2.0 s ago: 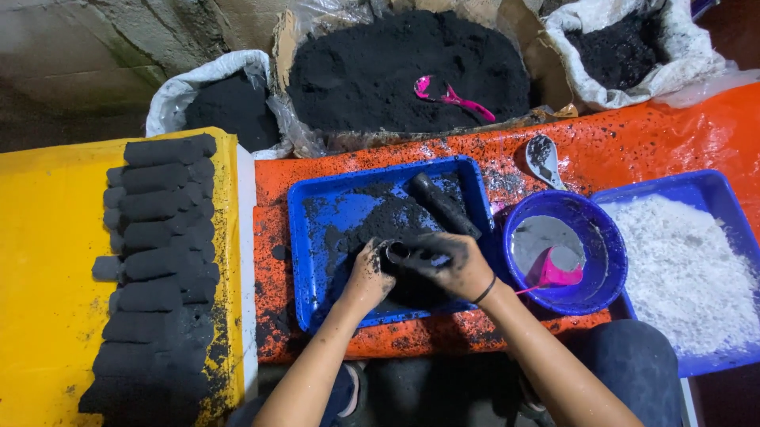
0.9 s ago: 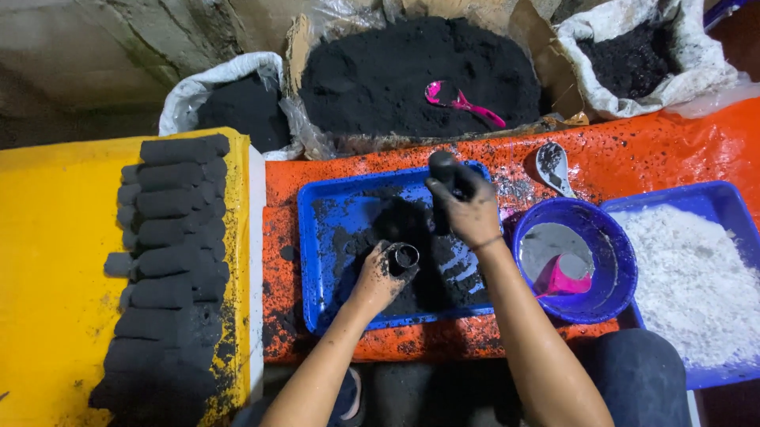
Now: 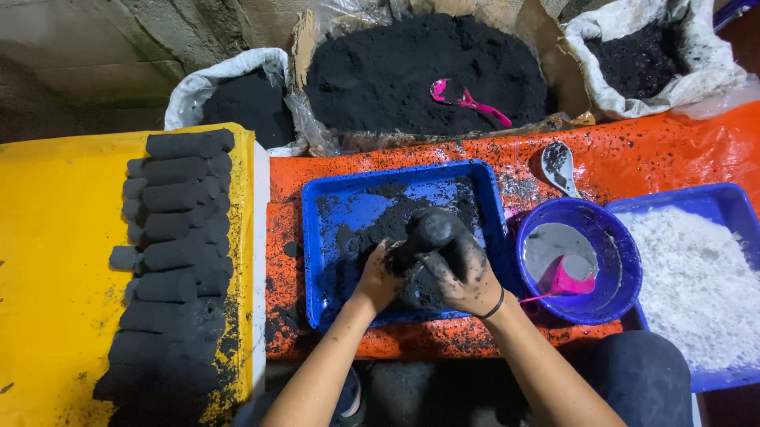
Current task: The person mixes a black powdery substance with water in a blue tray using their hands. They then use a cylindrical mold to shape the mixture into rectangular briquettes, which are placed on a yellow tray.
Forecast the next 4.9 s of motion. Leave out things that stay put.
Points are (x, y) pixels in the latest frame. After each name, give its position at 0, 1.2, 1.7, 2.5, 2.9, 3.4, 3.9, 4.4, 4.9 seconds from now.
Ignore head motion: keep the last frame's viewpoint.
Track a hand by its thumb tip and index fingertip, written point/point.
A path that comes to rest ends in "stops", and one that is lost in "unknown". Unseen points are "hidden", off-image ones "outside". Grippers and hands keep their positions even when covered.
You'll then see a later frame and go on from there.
black plunger rod: (425, 237) (410, 237) (387, 224) (397, 241) (397, 230) (402, 236) (397, 246) (404, 249) (391, 242)
left hand: (412, 266)/(412, 251) (412, 272)/(409, 252) (422, 268)/(415, 243) (394, 231)/(399, 210) (435, 222)/(438, 221) (435, 218)/(428, 241) (421, 219)/(420, 238) (425, 213)/(428, 245) (416, 206)/(415, 233)
right hand: (420, 238)/(423, 211) (391, 256)/(392, 204) (363, 238)/(369, 211) (378, 265)/(394, 261) (384, 255)/(389, 247) (387, 259)/(392, 260) (384, 258)/(394, 266) (387, 262)/(394, 267) (384, 263)/(398, 272)

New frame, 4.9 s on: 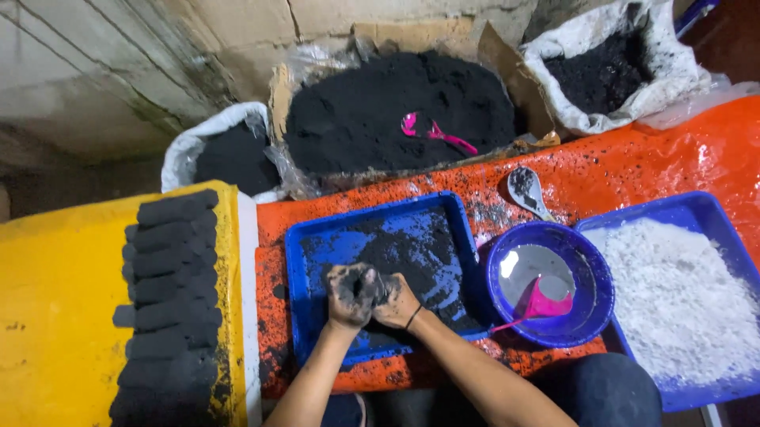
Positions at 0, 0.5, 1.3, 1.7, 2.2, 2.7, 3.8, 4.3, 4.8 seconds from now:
metal tube mold: hidden hidden hidden (395, 308) (375, 297) (381, 290) (383, 295) (385, 296) (388, 300)
black plunger rod: (361, 287) (364, 290) (383, 286) (437, 318) (410, 347) (405, 345) (407, 346) (409, 344) (412, 343)
left hand: (367, 260)/(371, 283) (382, 271)/(384, 288) (363, 285)/(364, 269) (379, 309)/(376, 297) (378, 272)/(374, 288) (386, 274)/(382, 279) (393, 281)/(390, 282) (394, 280)/(390, 286) (397, 283)/(393, 291)
right hand: (368, 300)/(382, 308) (370, 292)/(388, 302) (375, 319)/(378, 268) (435, 338)/(441, 330) (404, 370)/(409, 314) (401, 362)/(405, 318) (401, 350)/(407, 318) (401, 347)/(407, 319) (403, 339)/(410, 325)

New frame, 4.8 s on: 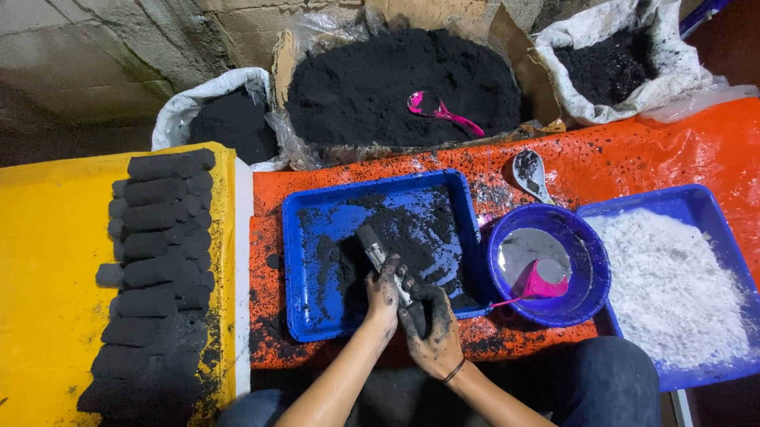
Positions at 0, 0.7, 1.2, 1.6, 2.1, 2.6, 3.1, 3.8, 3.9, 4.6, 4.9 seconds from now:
metal tube mold: (388, 273) (392, 268) (374, 279) (351, 279) (354, 279) (349, 266) (361, 247) (369, 250) (370, 250) (377, 253) (366, 257)
black plunger rod: (414, 313) (415, 311) (399, 330) (394, 315) (400, 311) (399, 296) (413, 267) (419, 271) (420, 272) (425, 276) (401, 286)
short black briquette: (367, 235) (358, 234) (358, 234) (362, 230) (343, 209) (240, 214) (198, 189) (149, 193) (143, 194) (111, 196) (111, 196)
left hand: (399, 256)/(394, 264) (401, 255)/(398, 264) (379, 253)/(386, 270) (350, 255)/(361, 266) (352, 254)/(364, 266) (357, 254)/(355, 266) (339, 242)/(347, 236) (366, 249)/(387, 221) (360, 249)/(383, 220) (354, 258)/(366, 248) (351, 239)/(358, 236)
right hand: (406, 309)/(413, 296) (407, 305)/(415, 293) (413, 259)/(414, 248) (359, 247)/(365, 220) (336, 215)/(349, 199) (238, 227)/(249, 201) (198, 199)/(208, 175) (105, 185)/(109, 159) (109, 188)/(111, 161) (148, 170)/(172, 163) (373, 306)/(375, 255)

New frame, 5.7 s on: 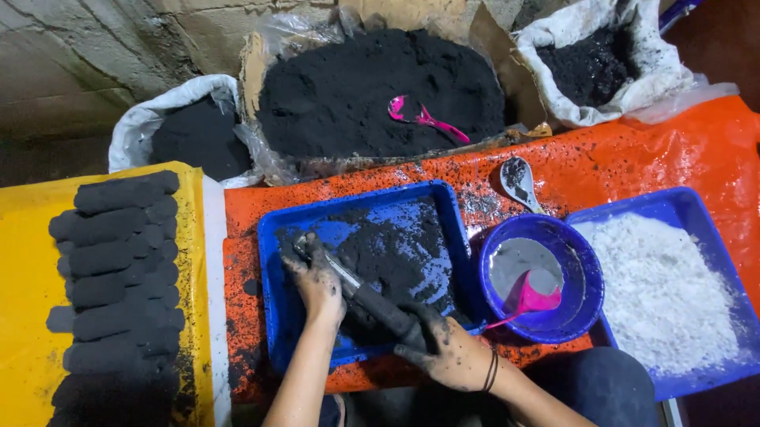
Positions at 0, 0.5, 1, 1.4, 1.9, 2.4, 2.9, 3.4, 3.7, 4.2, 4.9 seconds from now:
metal tube mold: (334, 269) (339, 270) (336, 268) (314, 262) (345, 285) (355, 287) (372, 314) (382, 299) (388, 291) (397, 278) (429, 249)
black plunger rod: (386, 312) (389, 317) (386, 321) (370, 335) (427, 269) (423, 262) (400, 253) (332, 221) (313, 223) (323, 224) (323, 224)
left hand: (309, 235)/(279, 258) (316, 235)/(307, 251) (314, 234)/(305, 241) (292, 226)/(300, 231) (364, 260)/(339, 247) (381, 251)/(360, 242) (401, 279)/(373, 266) (383, 280)/(378, 280) (372, 281)/(373, 280) (345, 265)/(331, 246) (412, 289)/(382, 242)
right hand: (397, 349)/(397, 303) (404, 361)/(404, 337) (417, 377)/(401, 356) (418, 354)/(391, 368) (443, 291)/(444, 278) (430, 289)/(429, 271) (436, 290)/(430, 252) (359, 234)/(356, 205) (338, 219)/(341, 198) (397, 305)/(403, 281) (431, 274)/(435, 252)

